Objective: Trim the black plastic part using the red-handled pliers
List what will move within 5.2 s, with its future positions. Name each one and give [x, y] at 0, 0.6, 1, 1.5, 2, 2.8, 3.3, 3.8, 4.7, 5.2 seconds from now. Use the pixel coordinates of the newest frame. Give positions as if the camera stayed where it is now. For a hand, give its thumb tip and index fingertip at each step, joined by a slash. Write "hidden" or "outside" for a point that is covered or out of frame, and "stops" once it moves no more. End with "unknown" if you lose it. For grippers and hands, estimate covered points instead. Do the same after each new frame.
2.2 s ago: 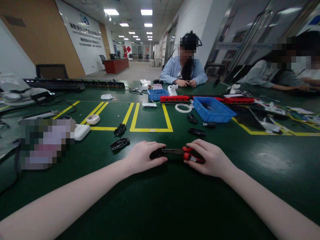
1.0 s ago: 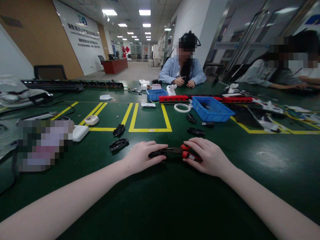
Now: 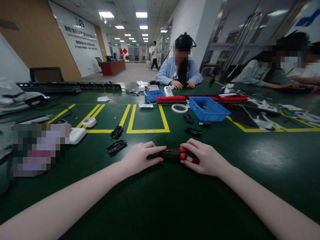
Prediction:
left hand: [160, 158]/[167, 148] [160, 159]/[167, 148] [160, 160]/[167, 149] [160, 160]/[167, 148] [160, 159]/[167, 149] [160, 160]/[167, 149] [160, 160]/[166, 145] [160, 158]/[160, 153] [160, 159]/[162, 153] [162, 156]/[164, 154]

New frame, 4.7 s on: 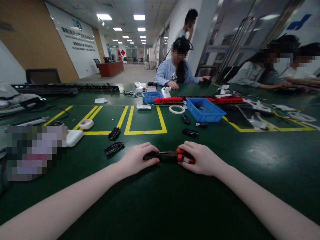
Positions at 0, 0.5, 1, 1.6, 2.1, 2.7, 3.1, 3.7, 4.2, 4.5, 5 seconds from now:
left hand: [157, 160]/[160, 154] [159, 157]/[161, 155] [158, 160]/[160, 154] [153, 153]/[160, 153] [155, 156]/[161, 154] [157, 162]/[158, 155] [157, 160]/[157, 153] [157, 161]/[156, 155] [156, 161]/[154, 155] [156, 161]/[154, 155] [158, 160]/[158, 138]
right hand: [181, 162]/[178, 152] [180, 161]/[177, 149] [180, 160]/[177, 149] [180, 159]/[177, 146] [180, 158]/[178, 144] [180, 159]/[177, 144] [180, 158]/[178, 144] [180, 158]/[177, 144] [180, 159]/[176, 145] [180, 159]/[177, 146] [178, 162]/[176, 148]

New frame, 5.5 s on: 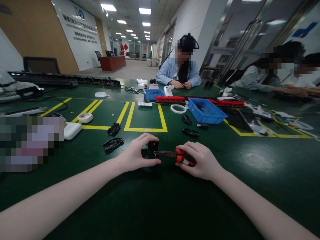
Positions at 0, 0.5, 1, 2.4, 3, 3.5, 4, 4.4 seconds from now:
red-handled pliers: [177, 156] [176, 156] [176, 155] [177, 151] stops
left hand: [159, 160]/[160, 142] [158, 160]/[161, 144] [156, 158]/[158, 133] [157, 154]/[157, 143] [149, 147]/[158, 136] [151, 148]/[160, 135] [151, 147]/[161, 141] [153, 148]/[161, 142]
right hand: [177, 163]/[177, 149] [178, 161]/[177, 149] [178, 161]/[177, 149] [178, 159]/[178, 146] [179, 155]/[178, 143] [178, 153]/[179, 142] stops

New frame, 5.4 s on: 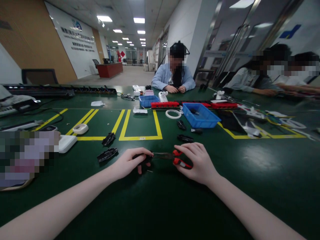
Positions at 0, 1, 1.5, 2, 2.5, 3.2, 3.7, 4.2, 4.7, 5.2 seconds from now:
red-handled pliers: [174, 157] [171, 162] [173, 157] [172, 157] [172, 162] [171, 164] [171, 163] [171, 164] [170, 165] [172, 160]
black plastic part: [143, 158] [145, 160] [147, 160] [146, 159] [141, 161] [141, 163] [142, 164] [142, 165] [141, 163] [141, 160]
left hand: [148, 156]/[154, 156] [152, 162]/[157, 153] [152, 169]/[158, 151] [154, 167]/[156, 152] [152, 167]/[153, 161] [152, 172]/[155, 166] [152, 171]/[155, 161] [153, 175]/[157, 165] [152, 171]/[153, 159] [150, 167]/[149, 157]
right hand: [178, 161]/[174, 146] [178, 167]/[171, 151] [178, 163]/[175, 149] [178, 163]/[174, 151] [177, 166]/[173, 155] [176, 168]/[172, 155] [176, 167]/[172, 154] [176, 168]/[172, 155] [175, 169]/[171, 155] [178, 164]/[174, 151]

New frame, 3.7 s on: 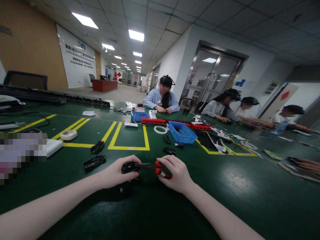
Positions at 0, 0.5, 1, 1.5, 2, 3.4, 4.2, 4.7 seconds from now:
left hand: [139, 173]/[142, 166] [139, 176]/[143, 169] [139, 173]/[140, 164] [138, 168]/[137, 161] [137, 168]/[138, 161] [139, 161]/[142, 165] stops

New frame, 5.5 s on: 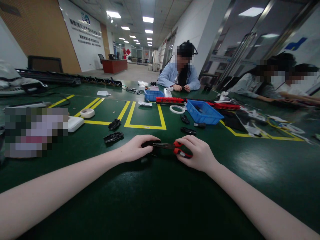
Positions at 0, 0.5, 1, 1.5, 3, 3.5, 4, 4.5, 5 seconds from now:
red-handled pliers: [174, 148] [173, 148] [178, 140] [178, 142] [176, 145] stops
right hand: [178, 152]/[175, 142] [177, 152]/[175, 143] [178, 146]/[178, 134] [176, 148]/[179, 137] [174, 153]/[176, 141] [175, 152]/[176, 141] [176, 151]/[177, 139] stops

